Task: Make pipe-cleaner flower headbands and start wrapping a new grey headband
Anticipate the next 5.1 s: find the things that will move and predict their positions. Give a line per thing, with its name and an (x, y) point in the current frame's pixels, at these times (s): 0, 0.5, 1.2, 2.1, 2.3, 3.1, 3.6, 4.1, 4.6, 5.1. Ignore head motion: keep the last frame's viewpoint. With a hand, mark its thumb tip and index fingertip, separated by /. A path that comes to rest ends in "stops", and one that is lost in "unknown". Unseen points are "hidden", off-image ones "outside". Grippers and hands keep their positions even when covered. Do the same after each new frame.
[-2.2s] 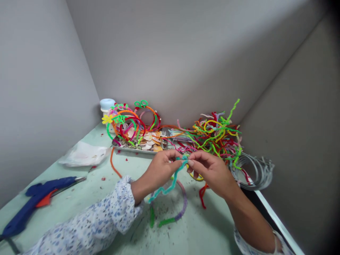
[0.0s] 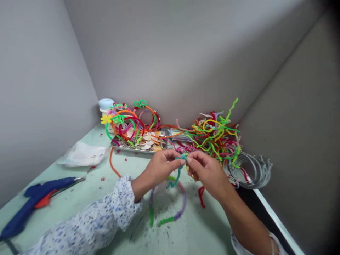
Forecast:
teal pipe cleaner: (180, 166) (181, 163) (172, 168) (172, 171) (173, 171) (174, 173) (172, 173) (174, 171) (173, 167) (173, 173)
left hand: (187, 161)/(183, 162) (185, 161)/(184, 162) (175, 163)/(169, 166) (176, 168)/(174, 168) (176, 166)/(175, 167) (177, 168)/(175, 170) (175, 172)/(176, 174) (178, 165)/(177, 168) (175, 161)/(171, 165) (177, 164)/(171, 165)
right hand: (188, 159)/(188, 164) (189, 158)/(189, 164) (179, 164)/(174, 160) (180, 167)/(178, 168) (179, 165)/(180, 169) (179, 164)/(179, 170) (176, 166)/(176, 170) (180, 163)/(179, 166) (179, 167)/(178, 166) (178, 174)/(170, 170)

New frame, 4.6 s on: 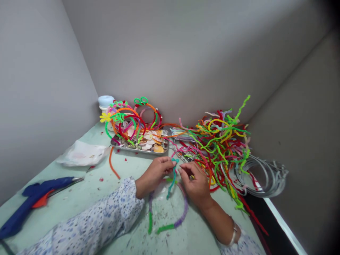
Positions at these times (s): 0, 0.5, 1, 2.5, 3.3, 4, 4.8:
teal pipe cleaner: (175, 171) (175, 177) (181, 177) (183, 164) (181, 160) (178, 163) (177, 165)
left hand: (177, 164)/(172, 168) (179, 167)/(173, 168) (178, 168)/(174, 172) (177, 167)/(179, 168) (179, 163)/(176, 168) (179, 163)/(178, 166) (178, 165)/(179, 164)
right hand: (181, 170)/(180, 169) (180, 178)/(171, 174) (184, 178)/(177, 171) (182, 167)/(180, 169) (185, 169)/(181, 161) (184, 167)/(179, 165) (182, 165)/(181, 163)

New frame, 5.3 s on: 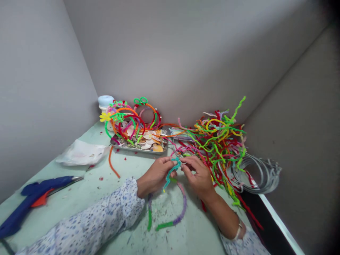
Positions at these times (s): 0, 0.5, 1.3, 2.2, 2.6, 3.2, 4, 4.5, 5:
right hand: (184, 166)/(179, 160) (183, 168)/(179, 166) (181, 165)/(183, 167) (182, 167)/(182, 168) (183, 166)/(181, 166) (183, 165)/(183, 170) (183, 168)/(179, 164) (183, 166)/(180, 168) (181, 165)/(179, 164)

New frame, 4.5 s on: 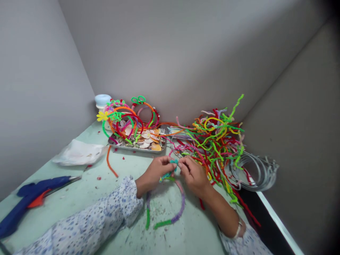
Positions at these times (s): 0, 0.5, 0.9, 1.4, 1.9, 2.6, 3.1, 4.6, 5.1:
left hand: (178, 166)/(176, 168) (176, 160)/(175, 161) (176, 168)/(178, 164) (177, 166)/(177, 164) (178, 168)/(176, 168) (177, 166)/(175, 167) (174, 161)/(173, 161) (173, 161)/(172, 163) (173, 165)/(171, 167)
right hand: (181, 164)/(179, 166) (179, 163)/(177, 163) (179, 166)/(178, 167) (180, 163)/(179, 165) (179, 164)/(179, 168) (179, 162)/(179, 168) (177, 165)/(177, 168) (176, 169)/(174, 167) (177, 172)/(170, 169)

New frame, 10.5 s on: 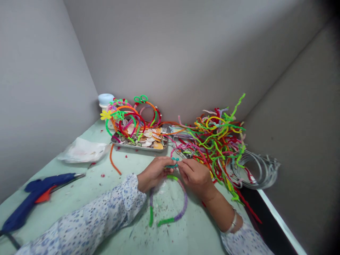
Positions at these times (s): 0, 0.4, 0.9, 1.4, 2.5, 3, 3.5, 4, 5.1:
left hand: (177, 163)/(174, 163) (178, 163)/(175, 164) (178, 162)/(177, 163) (178, 163)/(176, 164) (182, 169)/(180, 162) (181, 166)/(181, 169) (179, 164)/(178, 164) (180, 164)/(178, 162) (178, 159)/(175, 160)
right hand: (182, 168)/(176, 166) (181, 167)/(177, 167) (180, 163)/(180, 167) (180, 163)/(179, 167) (183, 159)/(182, 163) (183, 158)/(181, 161) (182, 159)/(180, 161) (182, 159)/(180, 162) (179, 163)/(178, 164)

